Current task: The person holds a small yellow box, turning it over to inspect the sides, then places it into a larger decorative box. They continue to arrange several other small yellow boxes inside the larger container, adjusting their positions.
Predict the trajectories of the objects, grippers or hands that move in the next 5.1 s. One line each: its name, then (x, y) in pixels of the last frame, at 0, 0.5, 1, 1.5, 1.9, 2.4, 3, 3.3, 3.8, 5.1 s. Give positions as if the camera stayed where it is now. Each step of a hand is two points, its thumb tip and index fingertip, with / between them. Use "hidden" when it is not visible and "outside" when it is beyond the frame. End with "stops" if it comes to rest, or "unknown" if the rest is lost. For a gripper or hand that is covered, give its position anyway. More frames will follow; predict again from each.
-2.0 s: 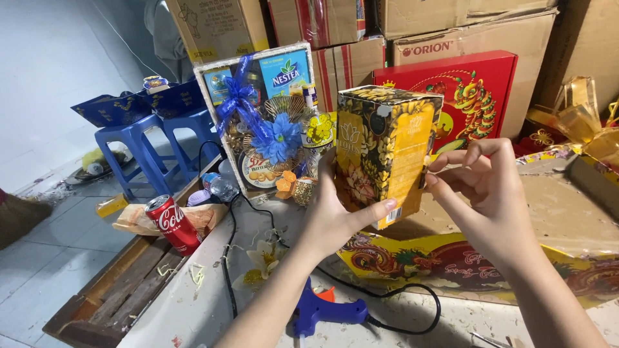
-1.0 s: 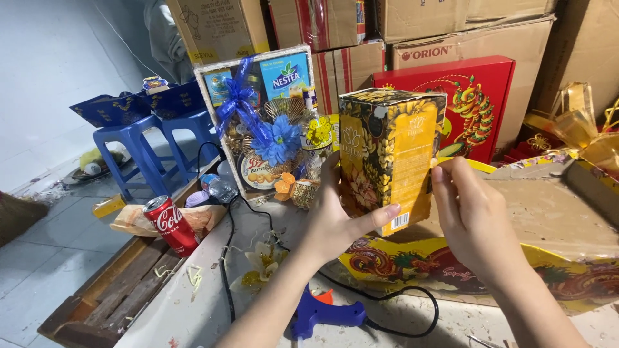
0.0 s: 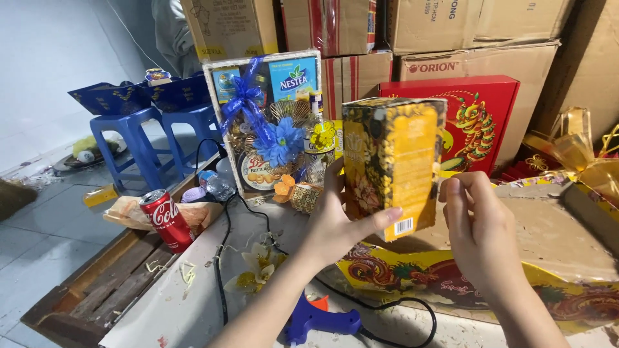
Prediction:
small yellow and black floral nut box: (393, 166) (370, 154) (363, 150) (369, 154) (370, 155) (374, 159) (372, 152) (394, 163) (414, 169) (394, 178)
left hand: (395, 215)/(356, 157) (381, 195)/(355, 159) (369, 187)/(340, 152) (373, 191)/(345, 153) (374, 193)/(344, 153) (377, 197)/(344, 154) (363, 186)/(348, 151) (363, 192)/(366, 153) (380, 194)/(374, 153) (370, 219)/(343, 224)
right hand: (452, 189)/(449, 201) (419, 211)/(442, 180) (408, 219)/(435, 189) (415, 218)/(425, 192) (413, 220)/(420, 196) (411, 224)/(412, 203) (399, 226)/(431, 172) (408, 219)/(448, 143) (408, 218)/(457, 144) (394, 235)/(431, 145)

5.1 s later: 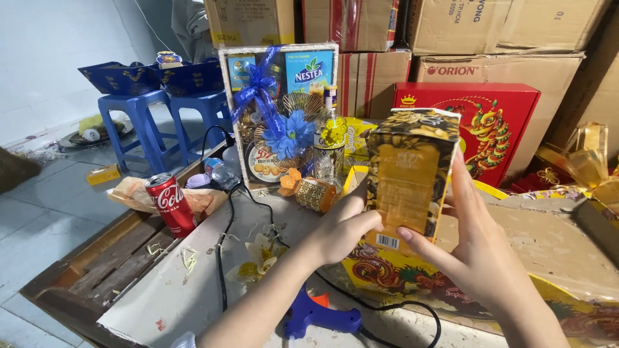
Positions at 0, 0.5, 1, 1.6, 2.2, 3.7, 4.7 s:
small yellow and black floral nut box: (411, 180) (423, 181) (427, 179) (429, 176) (426, 179) (429, 174) (424, 172)
left hand: (382, 219)/(354, 222) (396, 211)/(390, 219) (398, 206)/(392, 160) (395, 204)/(389, 154) (395, 208)/(372, 235) (394, 206)/(393, 208) (389, 202)/(400, 169)
right hand: (407, 238)/(454, 148) (413, 228)/(469, 143) (415, 227)/(473, 143) (417, 224)/(477, 143) (413, 227)/(471, 146) (412, 228)/(470, 150) (412, 226)/(469, 146)

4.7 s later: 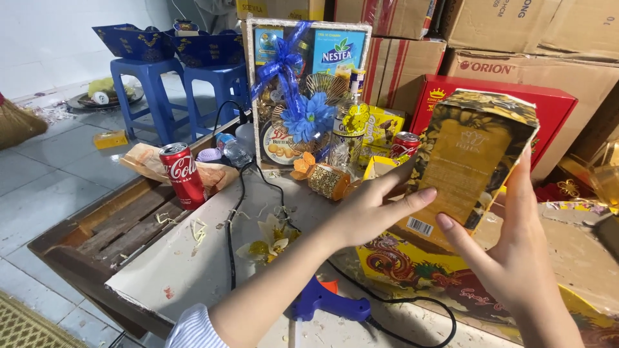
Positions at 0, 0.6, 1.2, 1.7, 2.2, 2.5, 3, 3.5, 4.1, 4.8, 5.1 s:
small yellow and black floral nut box: (468, 166) (444, 170) (455, 168) (444, 171) (442, 168) (449, 169) (478, 169) (470, 171) (460, 176) stops
left hand: (431, 194)/(438, 161) (405, 200)/(412, 190) (416, 197)/(430, 156) (407, 197)/(422, 173) (405, 194)/(410, 183) (411, 191)/(430, 158) (417, 186)/(426, 162) (418, 199)/(437, 180) (410, 195)/(422, 191) (414, 201)/(403, 204) (422, 201)/(428, 189)
right hand: (445, 222)/(523, 143) (433, 232)/(481, 149) (441, 227)/(504, 147) (433, 230)/(485, 151) (427, 231)/(480, 155) (434, 225)/(496, 150) (456, 214)/(536, 144) (451, 216)/(525, 145) (453, 217)/(522, 144) (459, 219)/(519, 143) (458, 217)/(526, 145)

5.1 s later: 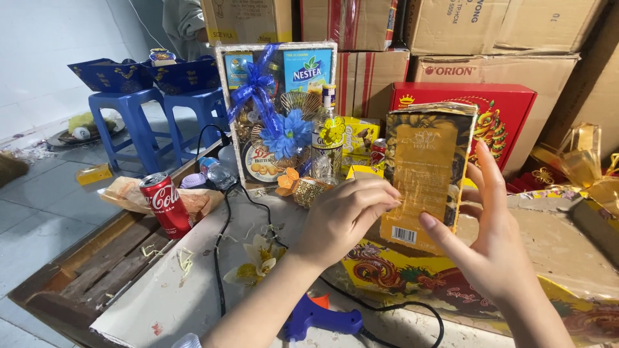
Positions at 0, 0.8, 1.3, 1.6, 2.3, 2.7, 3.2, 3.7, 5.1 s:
small yellow and black floral nut box: (427, 178) (417, 181) (419, 182) (422, 179) (431, 165) (432, 167) (438, 165) (434, 173) (426, 181)
left hand: (392, 208)/(393, 197) (395, 215)/(369, 226) (390, 211)/(357, 231) (388, 208)/(359, 229) (403, 205)/(406, 175) (401, 200)/(405, 188) (392, 195)/(392, 174) (389, 196)/(383, 173) (394, 204)/(407, 191)
right hand: (427, 220)/(479, 145) (425, 221)/(469, 146) (426, 225)/(463, 153) (425, 222)/(461, 149) (424, 224)/(479, 145) (422, 225)/(483, 146) (420, 229)/(481, 142) (416, 231)/(485, 145) (429, 222)/(493, 144)

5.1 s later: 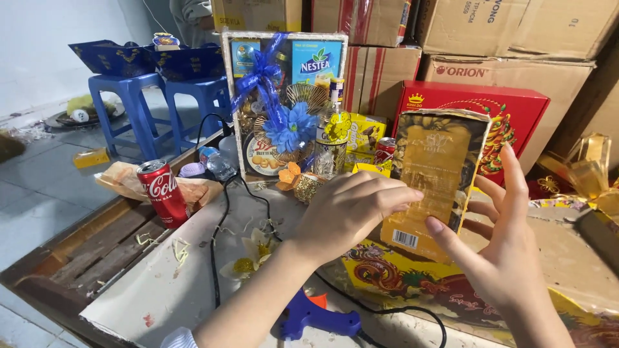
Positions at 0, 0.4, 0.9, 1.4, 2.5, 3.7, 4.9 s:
small yellow and black floral nut box: (433, 184) (438, 189) (439, 186) (445, 181) (418, 162) (416, 171) (414, 189)
left hand: (398, 206)/(414, 193) (399, 207)/(405, 202) (400, 211)/(393, 218) (415, 221)/(388, 139) (416, 214)/(364, 138) (415, 226)/(368, 145) (411, 224)/(369, 158)
right hand: (434, 226)/(506, 149) (438, 227)/(501, 149) (438, 223)/(493, 147) (449, 219)/(478, 155) (447, 221)/(462, 192) (443, 212)/(460, 217) (446, 224)/(451, 211)

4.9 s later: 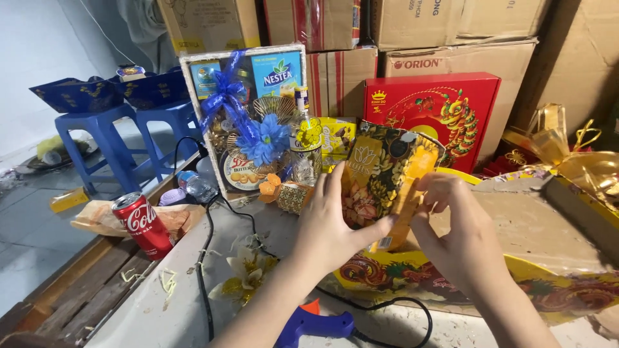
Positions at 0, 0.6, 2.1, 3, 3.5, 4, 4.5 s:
small yellow and black floral nut box: (389, 186) (372, 139) (374, 160) stops
left hand: (390, 220)/(342, 161) (389, 161)/(337, 137) (350, 188)/(317, 122) (271, 196)/(285, 209) (263, 192)/(276, 205) (254, 189)/(272, 202) (258, 185)/(275, 200)
right hand: (425, 214)/(427, 201) (402, 217)/(417, 203) (395, 220)/(406, 195) (409, 213)/(425, 194) (441, 217)/(455, 220) outside outside

